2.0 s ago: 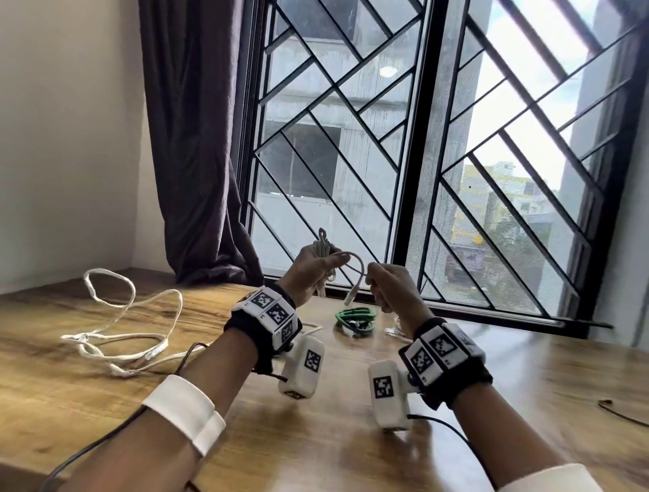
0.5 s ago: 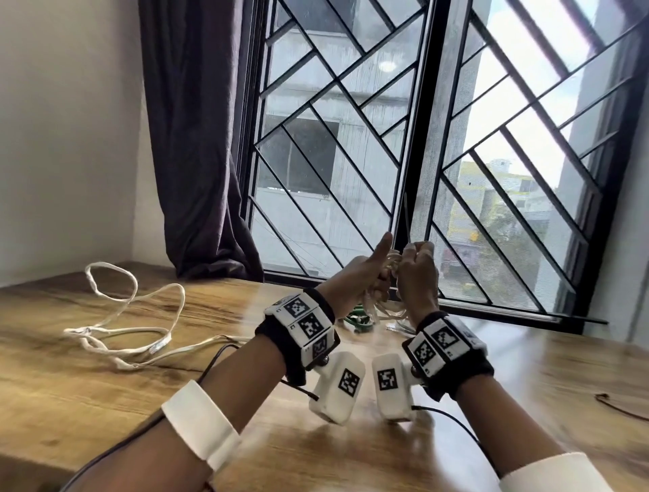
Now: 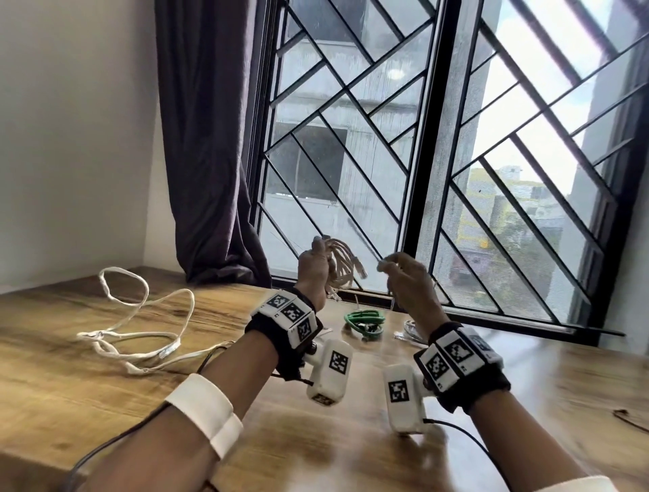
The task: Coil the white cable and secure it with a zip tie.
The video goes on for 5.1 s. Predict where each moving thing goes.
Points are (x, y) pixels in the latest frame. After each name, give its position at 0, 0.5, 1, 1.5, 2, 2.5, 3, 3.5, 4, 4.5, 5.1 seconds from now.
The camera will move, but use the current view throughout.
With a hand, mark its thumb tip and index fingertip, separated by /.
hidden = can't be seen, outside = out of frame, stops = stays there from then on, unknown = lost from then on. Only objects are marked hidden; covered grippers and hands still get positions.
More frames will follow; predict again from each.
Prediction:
coiled white cable: (342, 266) (349, 265) (364, 265) (340, 258) (353, 258) (355, 272) (358, 291) (360, 297) stops
black zip tie: (390, 260) (364, 279) (348, 234) (333, 245) (371, 265) (374, 271) (385, 262) (378, 258) stops
left hand: (317, 235)/(330, 254) (322, 233)/(341, 258) (350, 246)/(364, 257) (326, 233)/(339, 232) (358, 253)/(363, 241) (362, 260)/(369, 249) (381, 263)/(383, 271) (379, 259)/(375, 269) (367, 253)/(368, 264) (369, 256)/(364, 266) (373, 258)/(367, 270)
right hand: (383, 263)/(380, 272) (368, 281)/(366, 294) (362, 268)/(360, 276) (354, 268)/(353, 267) (399, 248)/(398, 255) (378, 274)/(377, 278) (385, 265)/(388, 269) (378, 263)/(379, 263) (379, 267)/(380, 256) stops

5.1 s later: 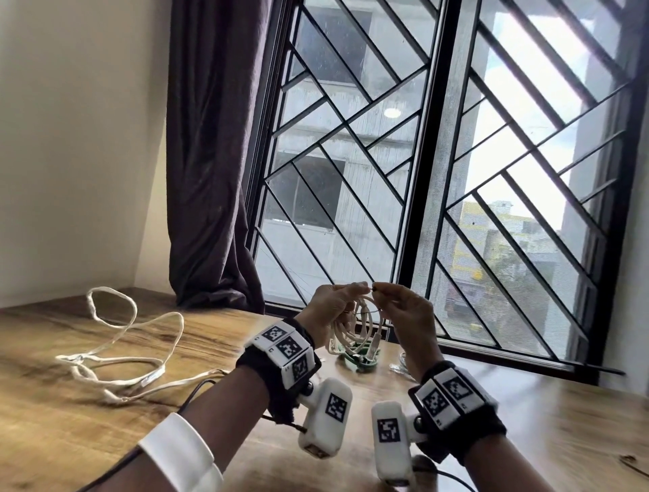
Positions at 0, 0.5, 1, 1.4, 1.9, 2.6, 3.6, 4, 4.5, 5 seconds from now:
coiled white cable: (356, 326) (357, 327) (356, 328) (357, 331) (361, 337) (358, 345) (374, 351) (366, 341) (371, 335) (371, 333)
black zip tie: (371, 288) (371, 288) (371, 289) (371, 292) (372, 301) (384, 314) (410, 298) (409, 273) stops
left hand: (369, 286)/(362, 297) (369, 287)/(361, 298) (370, 288)/(365, 299) (368, 291)/(368, 303) (372, 296)/(370, 308) (378, 309)/(381, 317) (391, 312)/(397, 324) (380, 292)/(375, 311) (376, 287)/(380, 299) (370, 290)/(368, 299)
right hand: (375, 297)/(374, 284) (375, 296)/(374, 284) (374, 299)/(373, 286) (371, 298)/(373, 292) (373, 300)/(375, 295) (384, 299)/(381, 300) (408, 288)/(406, 292) (374, 293)/(365, 297) (384, 290)/(369, 294) (382, 298)/(367, 311)

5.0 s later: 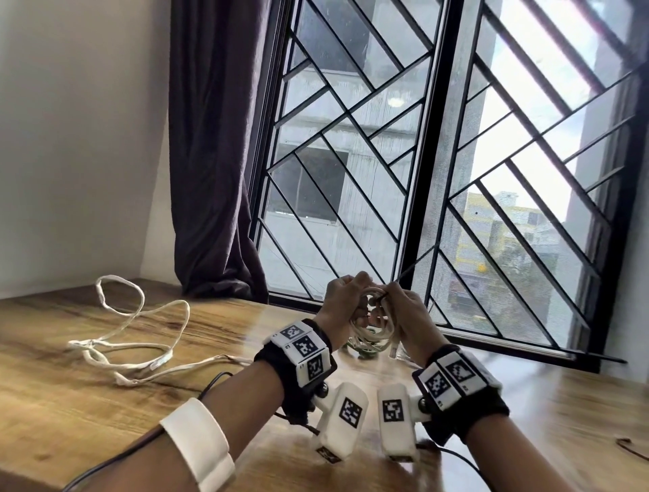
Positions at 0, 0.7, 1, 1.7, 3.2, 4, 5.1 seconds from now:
coiled white cable: (372, 320) (364, 324) (369, 328) (383, 331) (391, 345) (349, 304) (311, 307)
black zip tie: (414, 264) (385, 252) (392, 249) (398, 274) (398, 295) (334, 280) (308, 280)
left hand: (371, 277)/(370, 287) (361, 283)/(373, 288) (375, 281)/(381, 294) (386, 294)/(384, 302) (401, 302)/(391, 312) (319, 263)/(336, 286) (303, 275)/(309, 278)
right hand: (383, 286)/(369, 298) (374, 280)/(361, 292) (374, 278)/(371, 275) (397, 281)/(387, 287) (395, 290)/(393, 299) (362, 306)/(358, 301) (308, 278)/(306, 272)

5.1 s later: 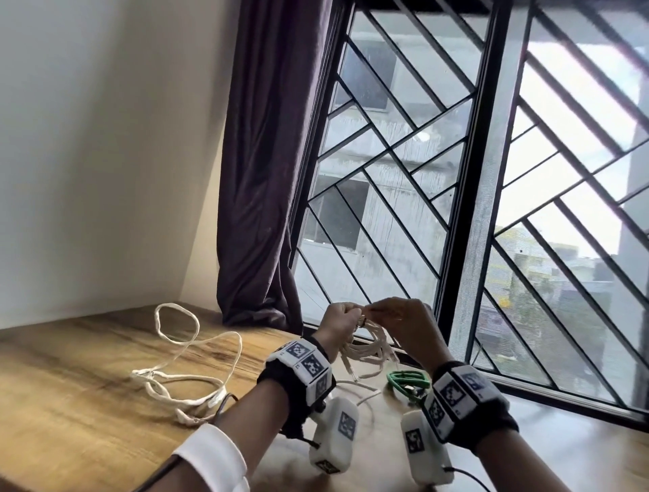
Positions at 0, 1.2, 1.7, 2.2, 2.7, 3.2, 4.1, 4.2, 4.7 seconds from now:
coiled white cable: (367, 347) (380, 355) (376, 363) (388, 361) (379, 365) (392, 371) (350, 337) (351, 334) (337, 331)
black zip tie: (363, 319) (398, 297) (388, 289) (414, 286) (384, 281) (390, 291) (343, 302) (346, 316) (329, 306)
left hand: (356, 312)/(364, 316) (380, 321)/(378, 327) (386, 323)/(381, 336) (376, 306)/(392, 325) (378, 315)/(380, 329) (402, 333)/(397, 340) (311, 293)/(337, 314) (311, 296)/(342, 317) (334, 310)/(321, 301)
right hand: (366, 317)/(363, 310) (388, 307)/(387, 314) (377, 319)/(384, 323) (397, 313)/(404, 321) (377, 313)/(382, 318) (394, 316)/(398, 321) (364, 336)/(360, 334) (369, 337)/(364, 335) (347, 331)/(341, 336)

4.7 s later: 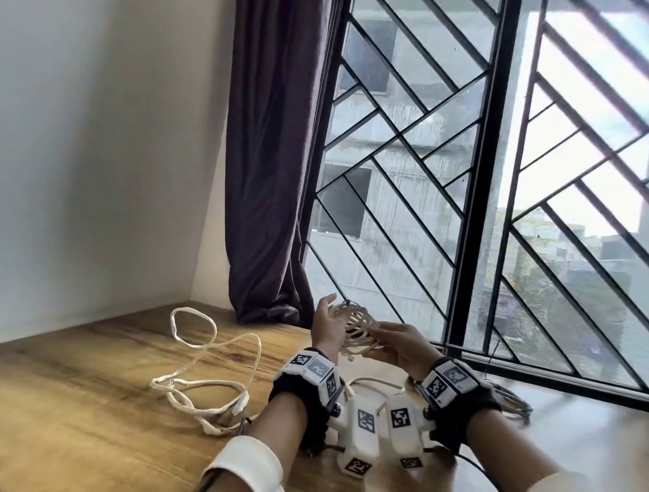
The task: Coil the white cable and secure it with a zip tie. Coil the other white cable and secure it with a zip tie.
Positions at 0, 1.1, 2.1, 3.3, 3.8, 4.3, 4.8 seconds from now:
coiled white cable: (357, 329) (364, 344) (390, 363) (361, 336) (354, 354) stops
black zip tie: (347, 303) (397, 350) (395, 318) (351, 322) (342, 338) (362, 327) (367, 324)
left hand: (352, 307)/(338, 298) (363, 315)/(368, 316) (390, 326)/(392, 328) (325, 296)/(336, 306) unknown
right hand: (368, 329)/(361, 333) (375, 333)/(373, 334) (397, 301)/(401, 309) (372, 346)/(365, 338) (365, 351)/(364, 345) (370, 344)/(382, 346) (395, 419)/(391, 417)

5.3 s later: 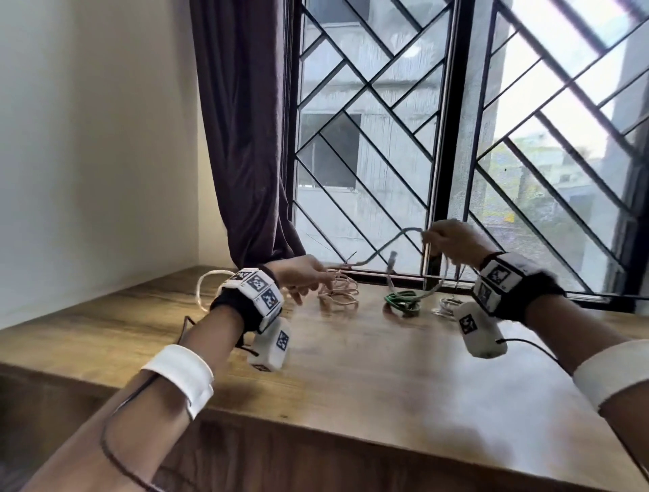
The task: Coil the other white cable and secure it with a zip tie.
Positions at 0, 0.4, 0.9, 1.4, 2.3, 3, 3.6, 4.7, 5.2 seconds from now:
flat white cable: (390, 241) (366, 253) (388, 225) (411, 218) (383, 204) (376, 230) (376, 250) (383, 232) (385, 219)
left hand: (336, 276)/(332, 290) (338, 255)/(337, 268) (385, 225)/(379, 242) (385, 238)/(391, 247) (368, 259)/(367, 253) (354, 232)/(350, 235) (363, 229)/(361, 222) (376, 208)/(379, 227) (392, 168)/(404, 162)
right hand: (424, 234)/(426, 247) (476, 270)/(463, 269) (390, 225)/(399, 234) (454, 240)/(456, 241) (417, 188)/(417, 190) (385, 193)/(356, 178) (376, 230)/(377, 240) (410, 203)/(401, 207) (385, 242)/(377, 230)

